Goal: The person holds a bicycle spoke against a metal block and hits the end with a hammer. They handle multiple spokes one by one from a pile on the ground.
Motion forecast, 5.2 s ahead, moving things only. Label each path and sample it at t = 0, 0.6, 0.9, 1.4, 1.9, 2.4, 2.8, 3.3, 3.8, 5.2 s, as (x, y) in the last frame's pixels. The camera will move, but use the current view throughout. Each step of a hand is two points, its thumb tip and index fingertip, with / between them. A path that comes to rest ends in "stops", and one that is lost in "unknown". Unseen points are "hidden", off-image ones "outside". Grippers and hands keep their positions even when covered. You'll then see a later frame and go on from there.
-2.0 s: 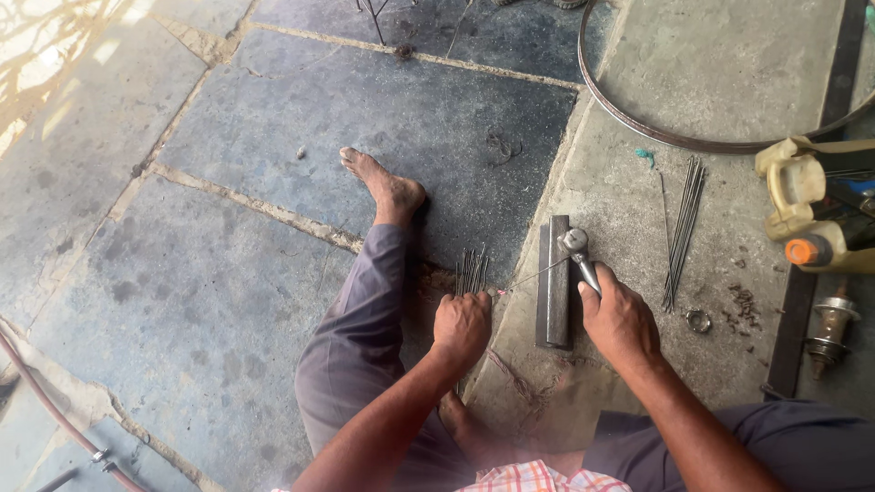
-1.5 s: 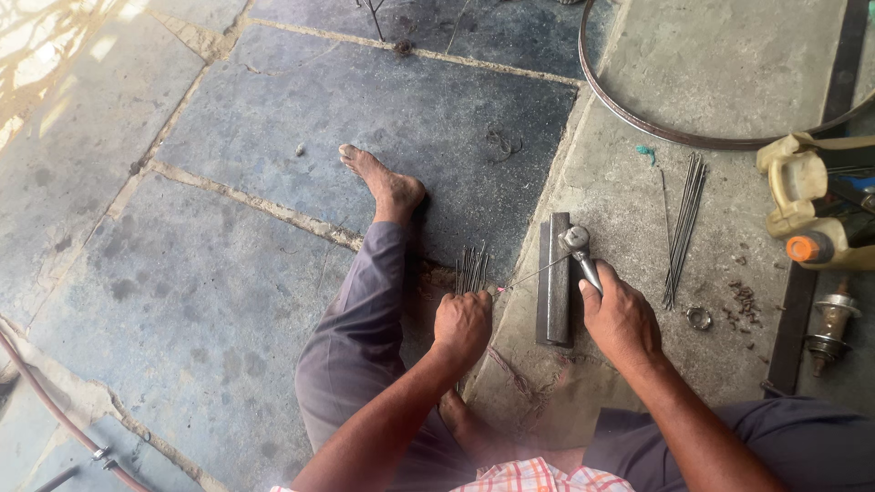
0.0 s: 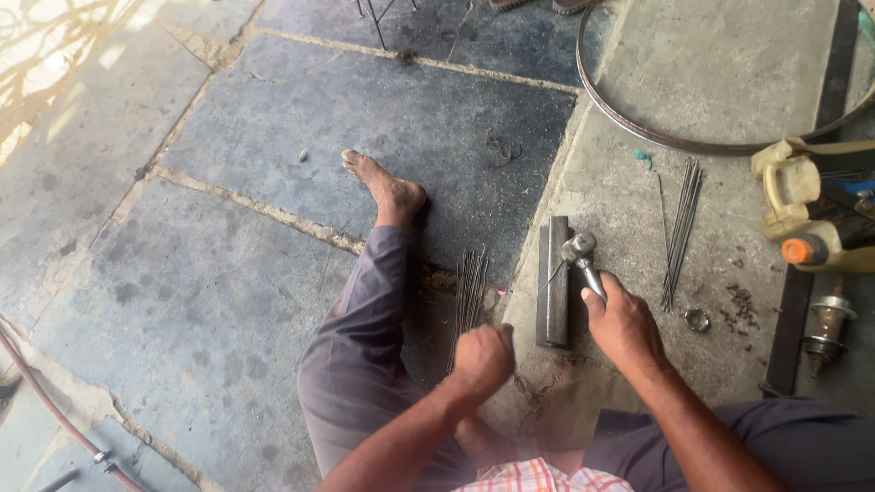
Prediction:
steel hammer: (589, 272) (599, 277) (582, 288) (585, 293) (583, 263) (580, 278) (581, 304) (618, 303) stops
thin metal bicycle spoke: (536, 294) (558, 297) (558, 296) (554, 296) (555, 296) (556, 297) (558, 299) (555, 295) stops
left hand: (508, 332)/(505, 338) (558, 350)/(569, 363) (559, 351)/(568, 364) (555, 351)/(567, 357) (556, 351)/(568, 362) (557, 352)/(567, 361) (558, 350)/(569, 358) (557, 349)/(565, 356) (556, 351)/(568, 347) (555, 344)/(557, 350)
right hand: (588, 293)/(597, 283) (598, 299)/(605, 293) (584, 308)/(593, 291) (591, 315)/(596, 297) (590, 282)/(599, 271) (585, 300)/(595, 285) (586, 321)/(597, 302) (610, 314)/(618, 317) (604, 318)/(607, 316) (604, 315)/(612, 321)

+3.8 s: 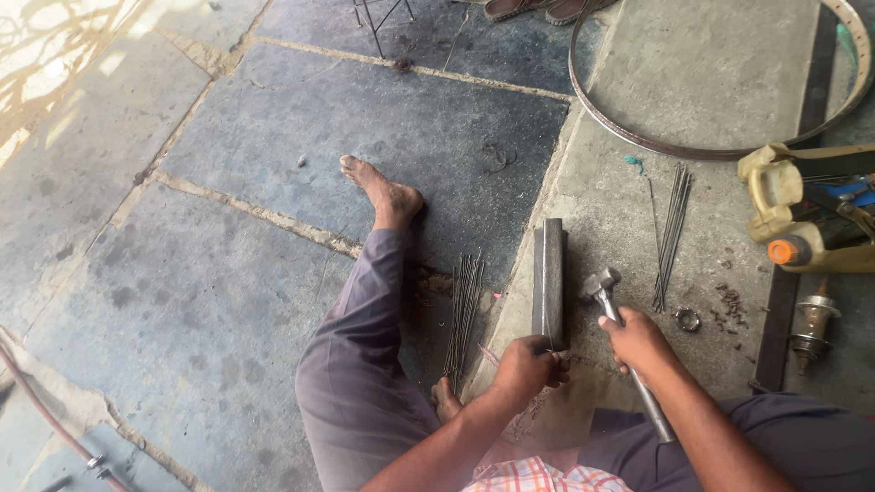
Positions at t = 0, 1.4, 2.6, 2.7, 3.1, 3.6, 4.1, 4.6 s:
steel hammer: (610, 309) (611, 304) (581, 273) (596, 294) (611, 337) (602, 338) stops
thin metal bicycle spoke: (550, 297) (554, 291) (553, 292) (554, 292) (568, 285) (668, 243) hidden hidden
left hand: (553, 351)/(565, 347) (552, 344)/(554, 350) (554, 345)/(556, 353) (553, 346)/(555, 352) (563, 348)/(563, 354) (532, 356)/(535, 361) (476, 328)/(479, 338) (449, 327)/(447, 329)
right hand: (601, 319)/(604, 317) (601, 315)/(608, 322) (585, 294)/(593, 289) (592, 312)/(596, 315) (601, 311)/(613, 315) (669, 259)/(682, 256) (662, 268)/(673, 267) (659, 267)/(689, 261)

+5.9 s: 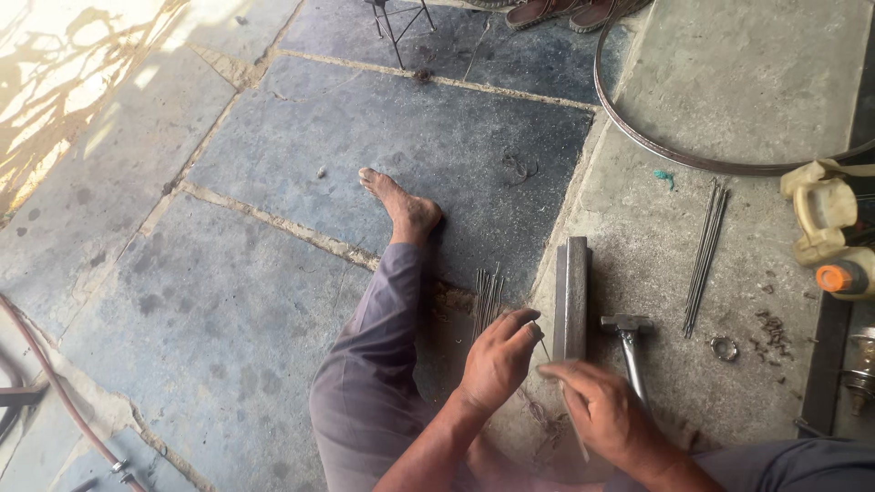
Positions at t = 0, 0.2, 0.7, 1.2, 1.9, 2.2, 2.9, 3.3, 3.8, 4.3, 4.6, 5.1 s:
steel hammer: (630, 358) (630, 358) (630, 358) (634, 345) (628, 311) (613, 316) (610, 314) (609, 318) (612, 314) (610, 310) (606, 319) (609, 321)
thin metal bicycle spoke: (555, 374) (560, 413) (580, 328) (560, 319) (557, 316) (550, 317) stops
left hand: (529, 336)/(538, 327) (539, 348)/(545, 334) (561, 385)/(562, 389) (528, 372)/(533, 360) (516, 344)/(524, 343) (509, 344)/(517, 339) (506, 346)/(513, 338) (505, 350)/(514, 327) (505, 350)/(512, 336) (504, 350)/(511, 333) (505, 350)/(512, 324) (503, 345)/(512, 326)
right hand: (555, 379)/(544, 368) (558, 390)/(544, 379) (560, 371)/(558, 358) (621, 358)/(636, 365) (624, 329)/(632, 323) (615, 336)/(622, 315) (614, 340)/(622, 315) (611, 341)/(619, 319) (614, 338)/(622, 318) (611, 334)/(621, 310) (609, 340)/(619, 318) (611, 342)/(621, 320)

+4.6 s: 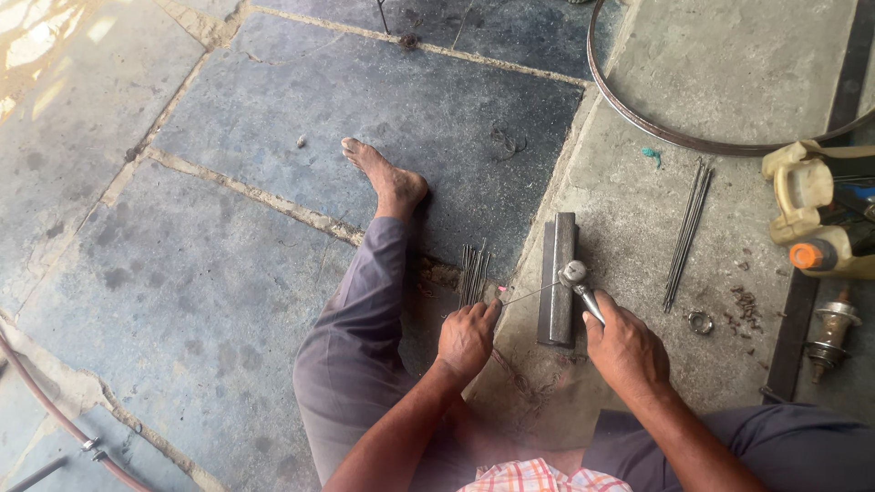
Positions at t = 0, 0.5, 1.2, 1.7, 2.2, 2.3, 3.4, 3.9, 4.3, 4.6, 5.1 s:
steel hammer: (587, 297) (589, 298) (590, 291) (582, 298) (614, 297) (620, 299) (590, 288) (586, 291) (587, 289) (591, 291) (615, 296)
thin metal bicycle spoke: (529, 294) (529, 295) (531, 292) (529, 296) (536, 292) (535, 293) (531, 289) (529, 288) (529, 288) (532, 294) (545, 321)
left hand: (487, 327)/(494, 302) (485, 322)/(495, 304) (486, 326)/(493, 309) (488, 325)/(490, 318) (487, 323)/(493, 319) (484, 323)/(492, 317) (475, 312)/(484, 313) (475, 312)/(489, 307) (479, 313)/(484, 312) (486, 325)/(495, 322) (547, 348)/(557, 353)
right hand: (589, 317)/(599, 295) (590, 319)/(600, 298) (592, 315)/(604, 288) (590, 319)/(601, 293) (606, 314)/(615, 308) (612, 313)/(621, 308) (589, 308)/(600, 285) (590, 311)/(599, 288) (593, 309)/(603, 285) (592, 310)/(600, 290) (604, 311)/(615, 306)

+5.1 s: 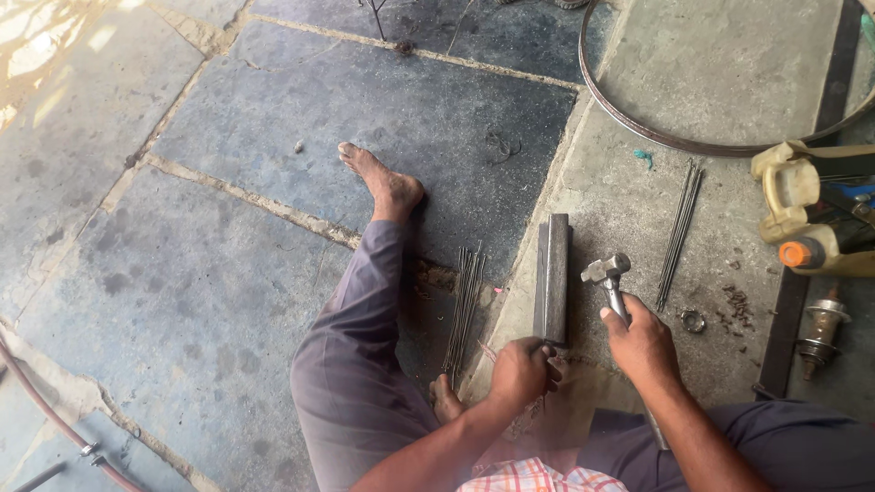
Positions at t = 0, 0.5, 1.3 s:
steel hammer: (615, 297) (605, 291) (602, 284)
thin metal bicycle spoke: (545, 321) (557, 304) (560, 303)

